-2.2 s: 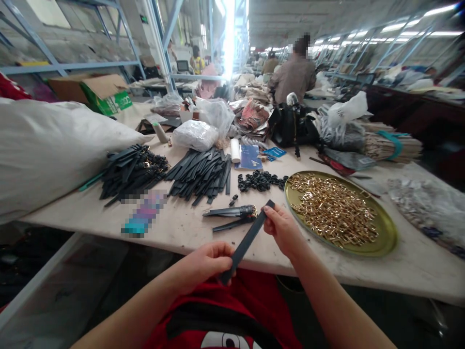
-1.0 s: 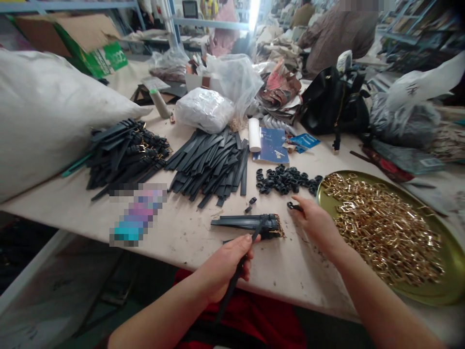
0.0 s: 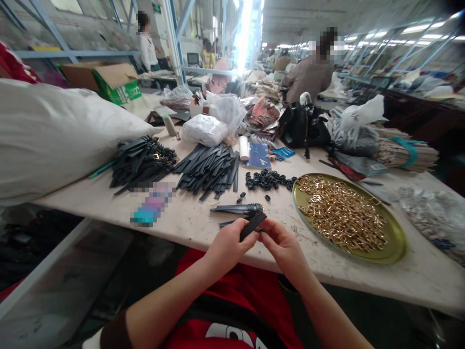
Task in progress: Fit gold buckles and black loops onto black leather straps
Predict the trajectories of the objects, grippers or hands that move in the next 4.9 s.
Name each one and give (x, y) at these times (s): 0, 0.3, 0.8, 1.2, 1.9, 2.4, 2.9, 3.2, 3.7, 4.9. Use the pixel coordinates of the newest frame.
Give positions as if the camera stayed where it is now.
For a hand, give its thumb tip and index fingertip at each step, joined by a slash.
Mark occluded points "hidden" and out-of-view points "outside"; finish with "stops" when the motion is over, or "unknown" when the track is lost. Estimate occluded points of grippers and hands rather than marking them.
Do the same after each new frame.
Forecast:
black leather strap: (247, 229) (246, 235) (244, 226) (240, 213) (242, 239) (246, 243) (250, 244) (251, 235) (255, 241) (249, 250)
small black loop: (259, 230) (257, 229) (253, 227) (251, 225) (261, 235) (255, 242) (255, 242) (254, 234) (258, 240) (250, 251)
left hand: (254, 234)/(253, 235) (249, 237)/(248, 240) (249, 230)/(248, 229) (250, 217)/(246, 223) (244, 241)/(243, 251) (246, 245)/(246, 257) (249, 245)/(246, 258) (250, 236)/(249, 248) (254, 244)/(251, 257) (248, 257)/(251, 233)
right hand: (260, 233)/(257, 223) (254, 238)/(252, 228) (251, 225)/(254, 229) (252, 228)/(256, 229) (265, 236)/(264, 229) (259, 240)/(257, 243) (257, 241)/(254, 236) (257, 233)/(255, 231) (262, 240)/(261, 237) (258, 247)/(257, 251)

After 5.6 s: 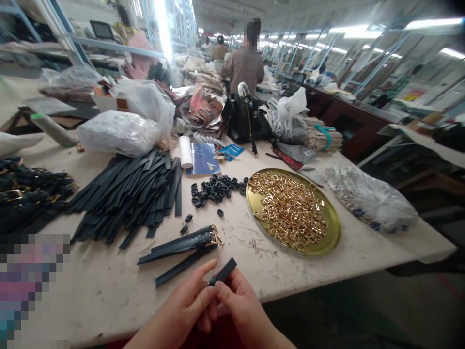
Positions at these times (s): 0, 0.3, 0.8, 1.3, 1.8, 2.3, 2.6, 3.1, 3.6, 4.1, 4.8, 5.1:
black leather strap: (220, 276) (219, 269) (207, 314) (196, 313) (187, 289) (197, 281) (210, 283) (204, 310) outside (200, 312) (188, 286) (184, 331)
gold buckle: hidden hidden (258, 226) (215, 320) (204, 295) (217, 269) (206, 285) (204, 322) outside hidden hidden hidden
small black loop: (220, 212) (220, 212) (220, 212) (220, 212) (220, 212) (220, 212) (220, 212) (220, 212) (220, 212) (220, 212) (210, 264) (211, 290)
left hand: (219, 284)/(217, 266) (220, 275)/(219, 284) (208, 323)/(206, 339) (206, 329)/(207, 324) (195, 299)/(197, 303) (197, 287)/(203, 296) (205, 296)/(208, 310) (203, 322)/(199, 335) outside (197, 321)/(202, 315) (193, 285)/(195, 290) (187, 334)/(193, 336)
right hand: (219, 283)/(213, 281) (268, 212)/(267, 213) (262, 228)/(261, 228) (216, 323)/(211, 310) (199, 323)/(199, 280) (216, 273)/(217, 264) (210, 286)/(209, 283) (208, 312)/(207, 317) outside (218, 266)/(214, 278) (205, 276)/(208, 275) (205, 322)/(208, 317)

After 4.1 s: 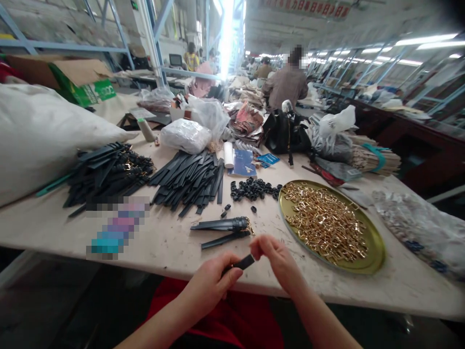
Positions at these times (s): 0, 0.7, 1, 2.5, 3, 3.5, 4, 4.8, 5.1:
black leather strap: (240, 265) (234, 244) (232, 268) (225, 259) (235, 277) (237, 295) (237, 309) (239, 293) (239, 294)
gold buckle: hidden hidden hidden (242, 257) (257, 268) (257, 292) (256, 302) (256, 295) (258, 292)
small black loop: (254, 208) (246, 240) (247, 257) (239, 267) (252, 270) (251, 286) hidden hidden hidden
left hand: (239, 268)/(240, 269) (237, 244)/(237, 250) (234, 270)/(235, 276) (235, 260)/(232, 259) (239, 280)/(241, 279) (240, 307)/(240, 302) (238, 318)/(238, 321) (239, 306)/(234, 325) (242, 303)/(236, 321)
right hand: (258, 235)/(252, 246) (249, 238)/(249, 241) (249, 264)/(249, 265) (241, 258)/(242, 263) (242, 270)/(246, 268) (243, 295)/(243, 290) (246, 300)/(242, 302) (246, 290)/(240, 289) (248, 292)/(241, 289)

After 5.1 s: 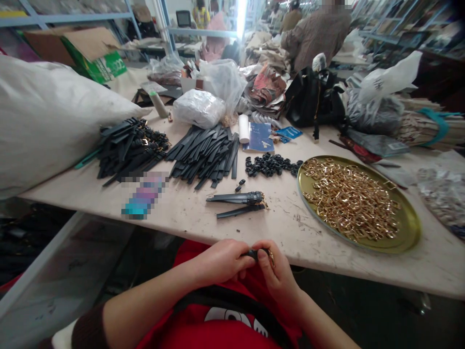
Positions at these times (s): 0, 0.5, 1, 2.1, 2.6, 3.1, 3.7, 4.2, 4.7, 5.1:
black leather strap: (251, 255) (254, 252) (242, 204) hidden hidden hidden hidden hidden hidden hidden
bunch of buckled black straps: (239, 202) (239, 202) (242, 209) (112, 123) (119, 135) hidden hidden hidden hidden hidden
black leather strap: hidden hidden hidden hidden hidden hidden (198, 160) (222, 218) (230, 219) (240, 234)
small black loop: hidden hidden hidden hidden hidden hidden hidden (256, 171) (262, 205) (266, 224)
left hand: (253, 262)/(248, 275) (258, 258)/(251, 275) (238, 219)/(240, 199) (104, 116)/(105, 112) (121, 129)/(114, 114) (191, 139)/(187, 139) (197, 156)/(201, 158) (234, 211)/(234, 209) (234, 224)/(243, 216) (238, 238)/(247, 236)
right hand: (259, 254)/(253, 251) (265, 247)/(253, 244) (256, 198)/(255, 191) unknown

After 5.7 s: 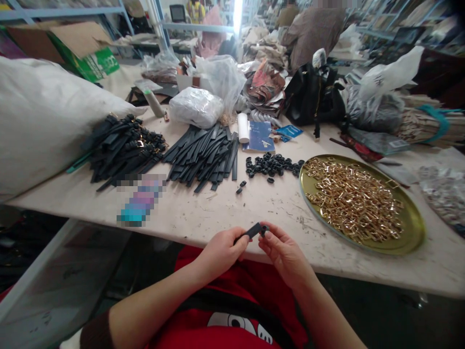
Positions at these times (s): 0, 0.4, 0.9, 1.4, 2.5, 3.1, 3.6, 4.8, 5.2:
black leather strap: (246, 236) (242, 235) (258, 219) (260, 220) (264, 202) (255, 225) (258, 239) (248, 230) (234, 205)
small black loop: (262, 231) (255, 229) (255, 220) (257, 221) hidden hidden hidden hidden hidden
gold buckle: hidden hidden hidden hidden (309, 170) (270, 232) (254, 242) (248, 228) hidden
left hand: (248, 238)/(250, 247) (245, 235)/(246, 244) (251, 220)/(250, 211) (253, 218)/(252, 215) (265, 203)/(261, 214) (261, 234)/(256, 239) (252, 248)/(253, 253) (254, 232)/(244, 240) (235, 206)/(237, 211)
right hand: (265, 233)/(263, 224) (257, 230)/(253, 226) (254, 219)/(252, 218) (252, 224)/(249, 229) (311, 180)/(303, 173) (266, 241)/(260, 226) (260, 242)/(256, 238) (253, 227)/(255, 233) (245, 182)/(240, 182)

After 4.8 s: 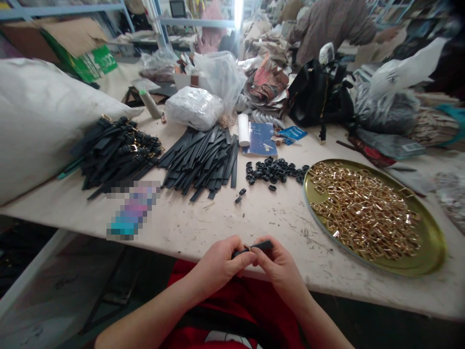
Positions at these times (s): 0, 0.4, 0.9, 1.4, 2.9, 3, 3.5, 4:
black leather strap: (247, 251) (232, 219) (241, 226) (247, 263) (241, 267) (243, 275) (251, 292) (253, 274)
gold buckle: (247, 248) hidden hidden hidden (261, 267) (265, 270) (277, 293) (276, 276)
small black loop: (242, 192) (241, 191) (255, 221) (263, 253) (255, 268) (260, 272) (267, 282) hidden
left hand: (254, 254)/(242, 262) (233, 221)/(235, 225) (242, 229)/(240, 235) (249, 269)/(249, 276) (253, 269)/(247, 265) (256, 281)/(252, 276) (253, 303)/(259, 290) (253, 276)/(248, 295)
right hand: (253, 248)/(255, 254) (245, 191)/(239, 190) (258, 220)/(256, 225) (267, 257)/(264, 261) (261, 272)/(258, 279) (264, 274)/(266, 283) (257, 288)/(259, 289) (262, 269)/(255, 264)

